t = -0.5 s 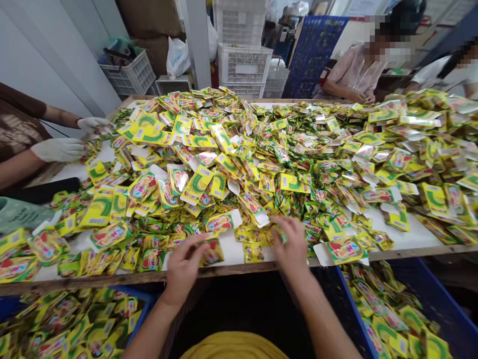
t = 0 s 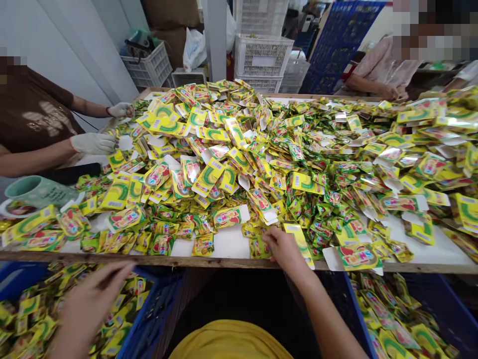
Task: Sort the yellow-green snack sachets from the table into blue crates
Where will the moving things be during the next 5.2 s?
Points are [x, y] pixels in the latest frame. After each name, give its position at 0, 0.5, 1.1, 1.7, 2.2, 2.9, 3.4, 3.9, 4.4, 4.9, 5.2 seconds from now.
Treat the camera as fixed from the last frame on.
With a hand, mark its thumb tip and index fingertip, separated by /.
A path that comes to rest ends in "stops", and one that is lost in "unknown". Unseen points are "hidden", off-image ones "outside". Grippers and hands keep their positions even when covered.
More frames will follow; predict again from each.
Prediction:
yellow-green snack carton: [229, 216] [232, 213] [231, 226] [247, 232] [243, 243] [239, 244] [239, 245] [238, 245] [233, 244] hidden hidden
small yellow-green snack sachets: [259, 247] [260, 245] [252, 232] [255, 220] [247, 230] hidden hidden hidden hidden hidden hidden
small yellow-green snack sachets: hidden hidden hidden hidden hidden hidden hidden hidden hidden [311, 211] [271, 234]
right hand: [269, 235]/[268, 239] [266, 244]/[263, 234] [263, 246]/[250, 245] [258, 220]/[260, 216] [251, 230]/[248, 228] [246, 233]/[241, 228] [247, 239]/[244, 234] [246, 237]/[244, 236] [279, 219]/[283, 206] [304, 215]/[310, 205] [269, 232]/[270, 228]

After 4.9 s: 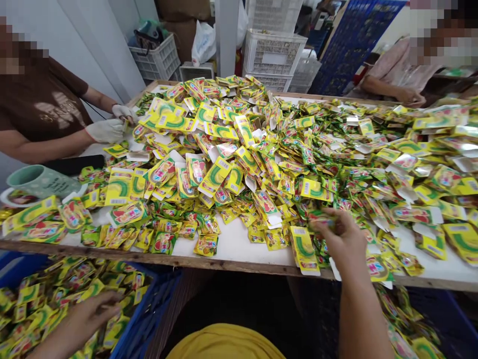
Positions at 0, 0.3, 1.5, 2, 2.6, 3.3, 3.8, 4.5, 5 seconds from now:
yellow-green snack carton: [304, 249] [304, 249] [277, 256] [252, 253] [262, 255] [264, 253] [258, 253] hidden hidden
yellow-green snack carton: [267, 208] [267, 208] [267, 208] [267, 208] [267, 208] [267, 208] [267, 208] [267, 208] [262, 229]
small yellow-green snack sachets: [320, 219] [275, 239] [288, 238] [254, 239] hidden hidden hidden hidden hidden
small yellow-green snack sachets: hidden hidden hidden hidden hidden hidden [309, 244] [292, 235] [314, 240]
left hand: [129, 299]/[132, 299] [248, 253]/[255, 254] [267, 249]/[267, 245] [252, 252]/[252, 247] [253, 255]/[258, 245] [253, 250]/[257, 245] [247, 249]/[255, 238] [235, 231]/[252, 226] [263, 236]/[269, 220]
right hand: [312, 222]/[318, 213] [274, 238]/[275, 233] [294, 244]/[290, 237] [257, 239]/[257, 245] [259, 249]/[260, 249] [262, 245]/[258, 242] [308, 248]/[294, 237] [293, 239]/[289, 231] [306, 240]/[309, 236]

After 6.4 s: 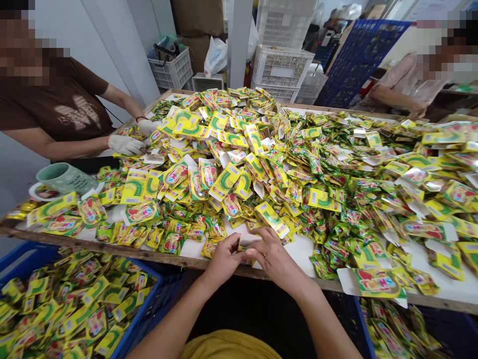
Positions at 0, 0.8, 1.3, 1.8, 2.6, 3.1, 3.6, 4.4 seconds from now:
yellow-green snack carton: [272, 219] [272, 219] [272, 219] [272, 219] [248, 245] [248, 250] [250, 251] [247, 254]
small yellow-green snack sachets: hidden hidden hidden [303, 226] [287, 229] [259, 236] [261, 230] hidden
left hand: [256, 251]/[251, 248] [248, 241]/[249, 234] [244, 256]/[255, 248] unknown
right hand: [252, 247]/[248, 251] [253, 242]/[251, 239] [280, 250]/[269, 240] [306, 230]/[301, 218] [285, 228]/[292, 223] [264, 233]/[258, 235] [260, 229]/[257, 224] [250, 245]/[248, 246]

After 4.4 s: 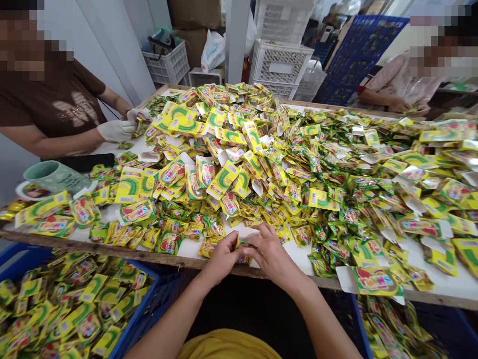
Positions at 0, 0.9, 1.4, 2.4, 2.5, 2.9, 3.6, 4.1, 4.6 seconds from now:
yellow-green snack carton: [230, 204] [230, 204] [230, 204] [230, 204] [230, 204] [228, 198] [249, 232] [267, 242] [267, 242]
yellow-green snack carton: [374, 280] [374, 280] [374, 280] [374, 280] [374, 280] [374, 280] [374, 280] [365, 282] [307, 242]
small yellow-green snack sachets: hidden hidden hidden [306, 252] [304, 244] [298, 237] [299, 248] [458, 322] [306, 230]
left hand: [252, 247]/[250, 243] [243, 237]/[244, 229] [248, 255]/[256, 251] unknown
right hand: [249, 244]/[246, 245] [251, 237]/[251, 235] [268, 257]/[257, 247] [306, 244]/[298, 240] [310, 237]/[299, 231] [300, 245]/[293, 236] [301, 252]/[296, 240] [427, 299]/[428, 288] [323, 243]/[320, 219]

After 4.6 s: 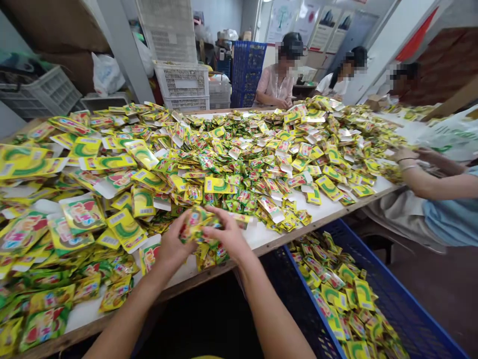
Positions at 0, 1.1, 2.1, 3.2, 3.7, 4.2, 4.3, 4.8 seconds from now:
yellow-green snack carton: [150, 256] [126, 266] [114, 284] [150, 273] [134, 283] [134, 282] [130, 282] [135, 278]
small yellow-green snack sachets: [200, 224] [182, 250] [135, 264] [135, 268] hidden hidden hidden hidden
left hand: [197, 237]/[191, 212] [105, 287]/[127, 275] [107, 291]/[97, 296] [148, 277]/[149, 264] [125, 284]/[140, 266] [132, 276]/[142, 262] [131, 277]/[142, 265] [136, 271]/[141, 262]
right hand: [204, 231]/[208, 210] [183, 245]/[191, 240] [132, 266]/[143, 261] [141, 271]/[140, 270] [141, 270]/[147, 264] [136, 271]/[141, 270] [135, 273]/[139, 271] [139, 269]/[141, 263]

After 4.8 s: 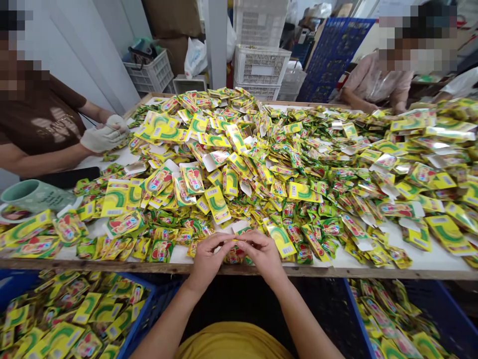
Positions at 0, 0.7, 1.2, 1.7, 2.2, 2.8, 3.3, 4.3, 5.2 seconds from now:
yellow-green snack carton: [235, 250] [238, 253] [229, 254] [229, 256] [227, 256] [193, 250] hidden hidden hidden
yellow-green snack carton: [243, 230] [243, 230] [243, 230] [243, 230] [243, 230] [243, 230] [243, 230] [229, 254] [220, 254]
small yellow-green snack sachets: hidden hidden hidden hidden hidden [275, 212] [266, 214] [243, 230] hidden
left hand: [232, 244]/[234, 237] [236, 247]/[240, 245] [228, 250]/[232, 246] [227, 253]/[231, 249] [224, 262]/[232, 250] [187, 252]/[191, 243] [189, 262]/[191, 251] [233, 247]/[240, 239] [229, 248]/[226, 229]
right hand: [237, 243]/[236, 238] [242, 243]/[238, 244] [236, 249]/[233, 246] [236, 254]/[232, 254] [236, 256]/[230, 252] [275, 219]/[267, 214] [269, 220]/[263, 212] [247, 231]/[243, 230] [249, 235]/[244, 237]

